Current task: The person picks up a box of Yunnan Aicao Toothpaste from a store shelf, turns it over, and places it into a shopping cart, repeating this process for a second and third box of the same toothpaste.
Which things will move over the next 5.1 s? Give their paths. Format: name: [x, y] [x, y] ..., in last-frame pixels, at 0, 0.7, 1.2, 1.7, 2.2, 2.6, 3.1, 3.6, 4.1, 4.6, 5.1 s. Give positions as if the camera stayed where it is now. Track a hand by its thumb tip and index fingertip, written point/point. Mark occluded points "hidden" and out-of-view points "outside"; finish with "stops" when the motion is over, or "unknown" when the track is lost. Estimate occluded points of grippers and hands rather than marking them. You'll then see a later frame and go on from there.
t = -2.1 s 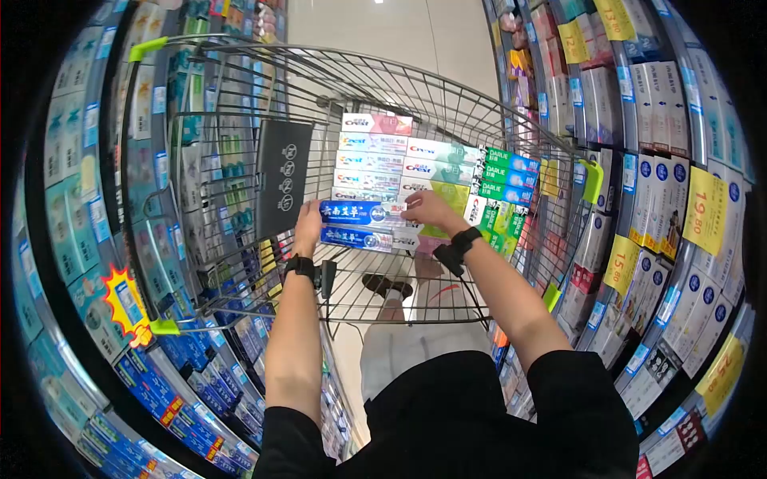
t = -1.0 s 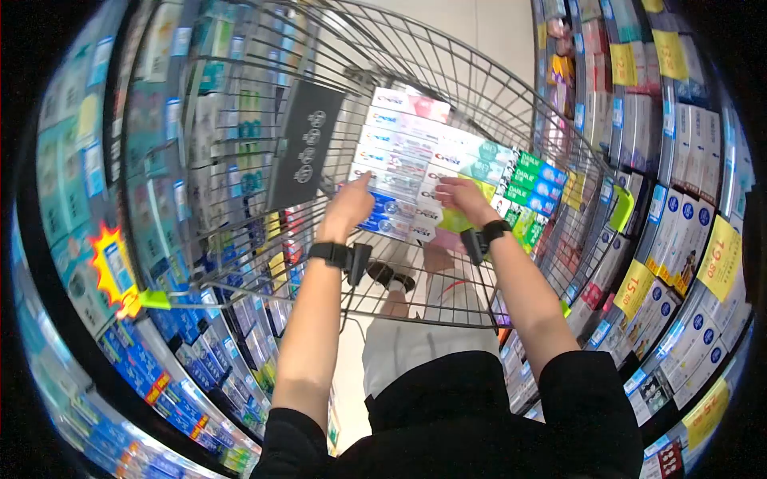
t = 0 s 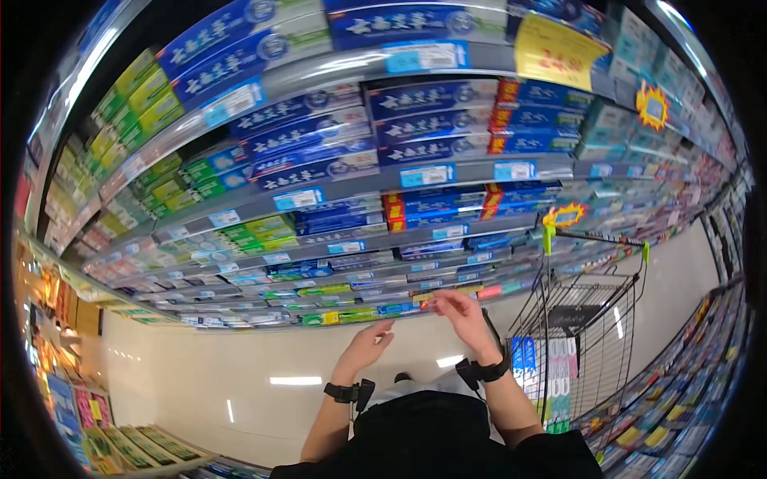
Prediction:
blue Yunnan Aicao toothpaste box: [314, 170] [314, 170] [314, 170] [311, 169] [306, 197] [316, 214] [317, 221] [316, 225] [320, 250] [331, 271] [314, 254]
left hand: [392, 336]/[391, 322] [297, 224]/[282, 209] [268, 197]/[244, 178] [264, 201]/[243, 179] [241, 228]/[219, 204] [249, 233]/[236, 212] [268, 240]/[239, 209] [268, 243]/[239, 212] [291, 262]/[279, 234] [303, 263]/[284, 233] [299, 269]/[264, 225]
right hand: [441, 302]/[435, 294] [393, 187]/[392, 161] [374, 187]/[379, 160] [359, 193]/[371, 158] [360, 216]/[379, 173] [348, 220]/[381, 174] [347, 228]/[375, 187] [342, 233]/[379, 187] [307, 269]/[337, 216] [331, 241]/[322, 241] [343, 244]/[332, 249]

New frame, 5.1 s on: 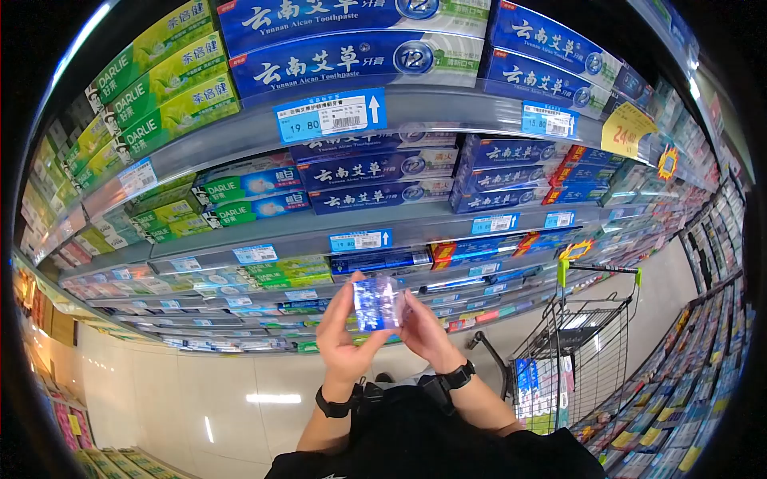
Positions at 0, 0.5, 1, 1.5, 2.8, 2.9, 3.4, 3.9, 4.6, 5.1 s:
blue Yunnan Aicao toothpaste box: [378, 303] [393, 282] [391, 284] [401, 299] [376, 295] [379, 295] [405, 282] [394, 282] [393, 285] [387, 283]
left hand: [387, 328]/[347, 280] [331, 308]/[310, 278] [334, 308]/[304, 274] [372, 319]/[357, 279] [395, 319]/[356, 298] [395, 320]/[364, 298] [345, 304]/[333, 296] [319, 298]/[318, 290] [316, 311]/[310, 300] [306, 313]/[296, 296]
right hand: [410, 292]/[396, 296] [487, 281]/[471, 259] [458, 294]/[469, 253] [441, 319]/[463, 272] [413, 301]/[400, 306] [417, 300]/[405, 304] [487, 285]/[475, 264] [471, 287]/[464, 276] [464, 291]/[472, 272] [469, 293]/[467, 272]

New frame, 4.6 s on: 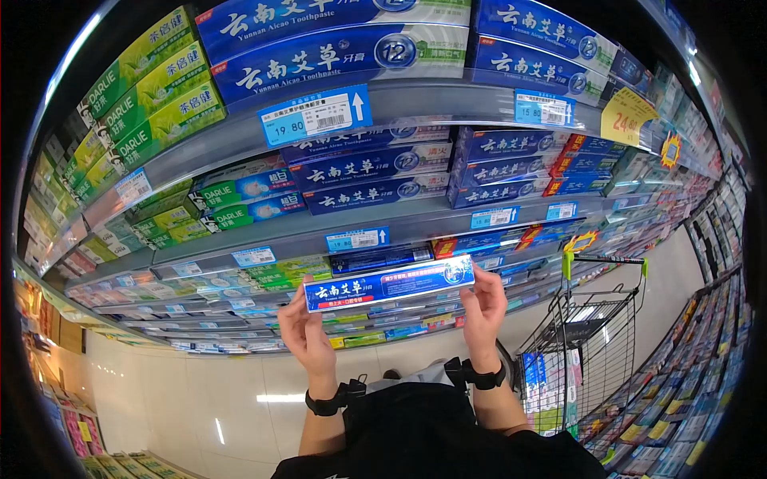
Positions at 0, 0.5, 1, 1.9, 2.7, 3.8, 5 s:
blue Yunnan Aicao toothpaste box: [389, 284] [383, 282] [390, 273] [386, 274] [405, 286] [637, 349] [557, 373]
left hand: [313, 311]/[307, 301] [304, 314]/[293, 297] [316, 311]/[303, 284] [308, 307]/[312, 295] [322, 310]/[321, 302] [620, 329]/[614, 325] [542, 362]/[546, 353]
right hand: [463, 288]/[471, 268] [469, 289]/[466, 268] [467, 290]/[469, 259] [465, 282]/[460, 263] [475, 289]/[480, 264] [632, 373]/[633, 371] [549, 395]/[549, 391]

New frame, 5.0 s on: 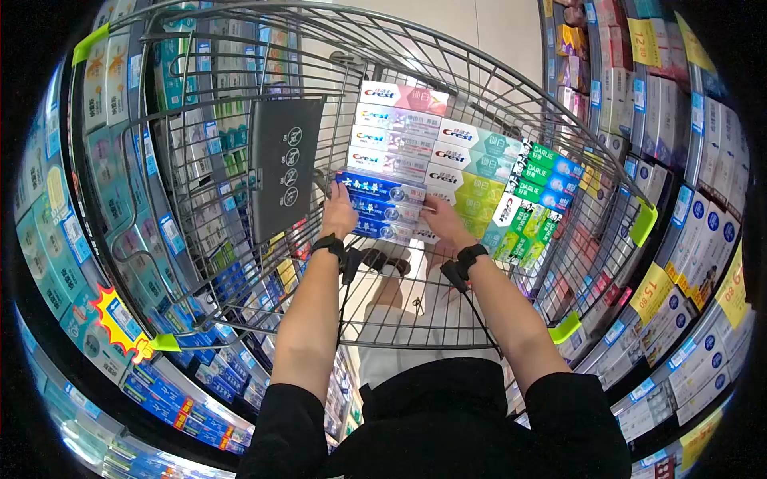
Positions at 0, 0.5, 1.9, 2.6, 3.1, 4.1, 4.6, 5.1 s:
blue Yunnan Aicao toothpaste box: [381, 190] [377, 212] hidden hidden hidden hidden hidden hidden
blue Yunnan Aicao toothpaste box: outside outside outside outside outside outside [211, 476] outside
left hand: [349, 209]/[339, 183] [334, 220]/[331, 195] outside/[261, 474] outside outside outside outside outside
right hand: [422, 212]/[417, 198] [458, 203]/[455, 189] outside outside outside outside outside outside

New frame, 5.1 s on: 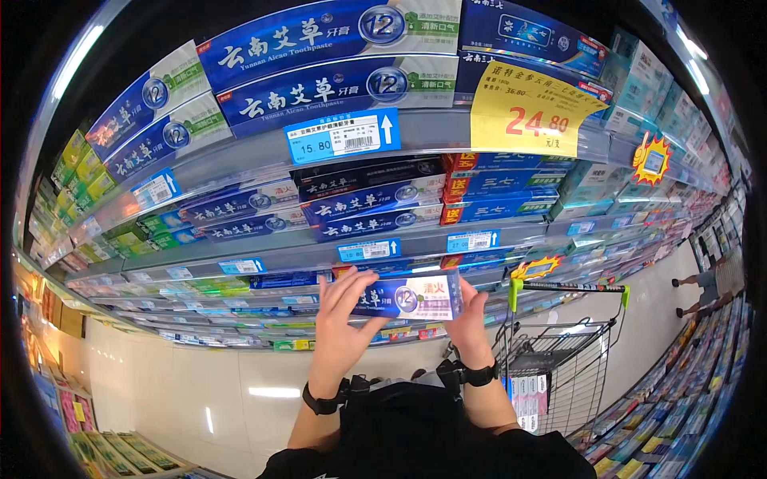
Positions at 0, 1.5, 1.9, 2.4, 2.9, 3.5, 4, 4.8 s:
blue Yunnan Aicao toothpaste box: [395, 297] [379, 283] [381, 285] [377, 291] [398, 311] [382, 312] [368, 293] [380, 289]
left hand: [385, 315]/[375, 278] [335, 306]/[304, 271] [336, 306]/[307, 273] [367, 316]/[345, 285] [388, 328]/[378, 288] [388, 324]/[369, 286] [361, 314]/[321, 274] [310, 295]/[311, 280]
right hand: [444, 293]/[434, 276] [456, 290]/[446, 261] [455, 288]/[433, 274] [449, 291]/[426, 282] [429, 297]/[412, 289] [400, 305]/[386, 299] [415, 296]/[403, 289] [451, 287]/[449, 270]

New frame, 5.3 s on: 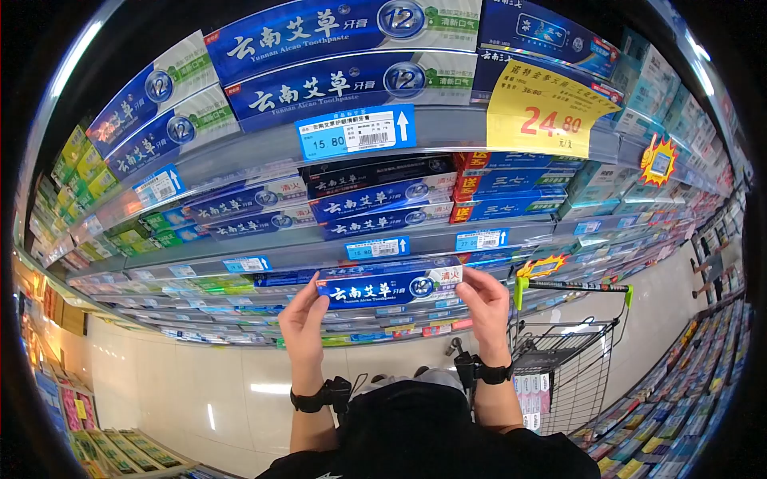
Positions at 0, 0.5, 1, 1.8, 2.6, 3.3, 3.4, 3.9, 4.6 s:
blue Yunnan Aicao toothpaste box: [389, 284] [390, 278] [388, 279] [392, 276] [389, 282] [406, 300] [415, 309] [490, 352] [591, 421]
left hand: [325, 299]/[316, 274] [324, 302]/[313, 275] [320, 304]/[308, 274] [322, 311]/[317, 279] [309, 311]/[312, 290] [318, 296]/[332, 289] [338, 302]/[344, 294] [433, 340]/[436, 322] [585, 400]/[583, 393]
right hand: [458, 288]/[461, 266] [460, 291]/[462, 265] [460, 292]/[458, 269] [461, 299]/[464, 267] [462, 288]/[457, 272] [462, 334]/[484, 291] [460, 340]/[489, 304] [512, 366]/[541, 362] [600, 437]/[598, 439]

